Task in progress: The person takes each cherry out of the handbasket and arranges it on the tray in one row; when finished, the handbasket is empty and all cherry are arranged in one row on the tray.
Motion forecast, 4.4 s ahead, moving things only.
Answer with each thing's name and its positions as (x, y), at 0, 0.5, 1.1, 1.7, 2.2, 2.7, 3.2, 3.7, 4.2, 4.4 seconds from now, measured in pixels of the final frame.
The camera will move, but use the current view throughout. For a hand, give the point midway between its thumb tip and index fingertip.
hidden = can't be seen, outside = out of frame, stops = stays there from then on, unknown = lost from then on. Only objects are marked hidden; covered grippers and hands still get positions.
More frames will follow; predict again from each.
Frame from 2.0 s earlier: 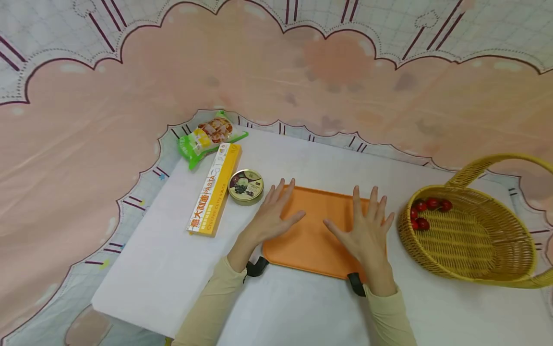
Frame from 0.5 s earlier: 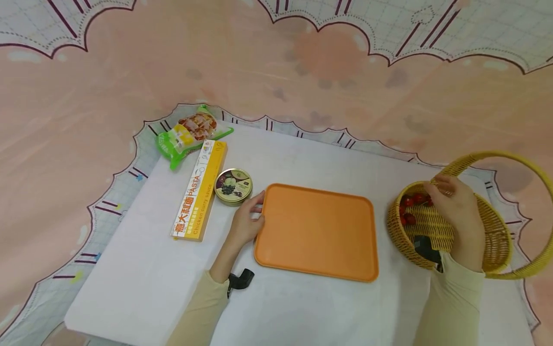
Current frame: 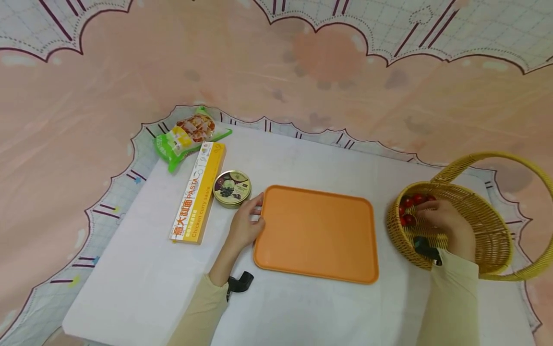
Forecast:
red cherry: (410, 220) (409, 219) (421, 210) (400, 201) (333, 197) (294, 204) (278, 206) stops
right hand: (412, 211) (403, 217) (411, 209) (395, 198) (331, 194) (291, 201) (275, 203) stops

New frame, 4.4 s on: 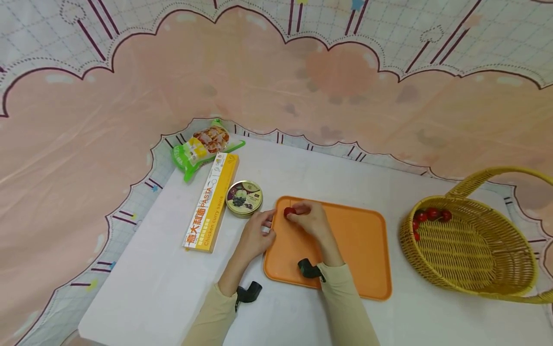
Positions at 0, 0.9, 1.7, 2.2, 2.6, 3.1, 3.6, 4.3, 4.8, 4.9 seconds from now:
red cherry: (416, 236) (416, 236) (416, 236) (419, 235) (422, 221) (378, 203) (323, 212) (304, 220) (299, 219) (298, 218)
right hand: (285, 212) (310, 204) (420, 216) (410, 233) (410, 219) (370, 199) (316, 212) (297, 217) (292, 219) (291, 219)

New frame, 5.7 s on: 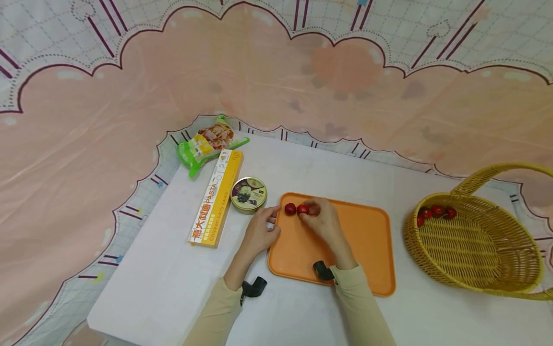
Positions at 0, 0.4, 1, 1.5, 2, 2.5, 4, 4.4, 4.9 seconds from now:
red cherry: (450, 212) (450, 212) (450, 212) (450, 212) (450, 212) hidden (409, 203) (388, 203) (364, 209)
right hand: (297, 211) (304, 208) (391, 190) (443, 203) (448, 210) unknown

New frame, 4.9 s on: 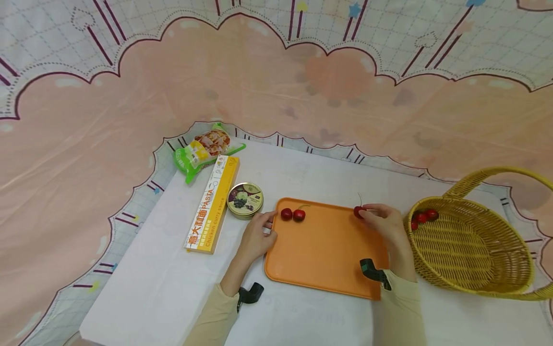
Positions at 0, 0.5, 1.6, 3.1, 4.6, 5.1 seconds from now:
red cherry: (359, 212) (331, 215) (310, 217) stops
right hand: (356, 209) (327, 213) (308, 214) (397, 196) unknown

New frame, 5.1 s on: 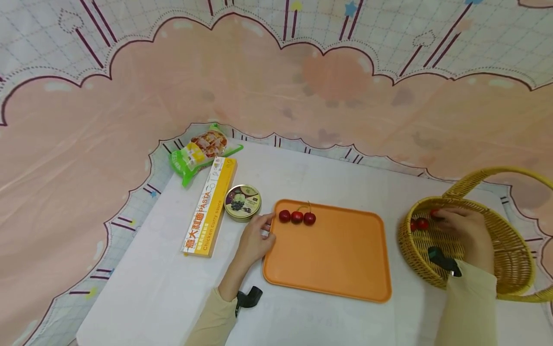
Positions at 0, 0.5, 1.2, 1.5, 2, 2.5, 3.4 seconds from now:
dark red cherry: (436, 214) (438, 218) (348, 217) (325, 221) stops
right hand: (429, 211) (431, 214) (343, 216) (320, 218) stops

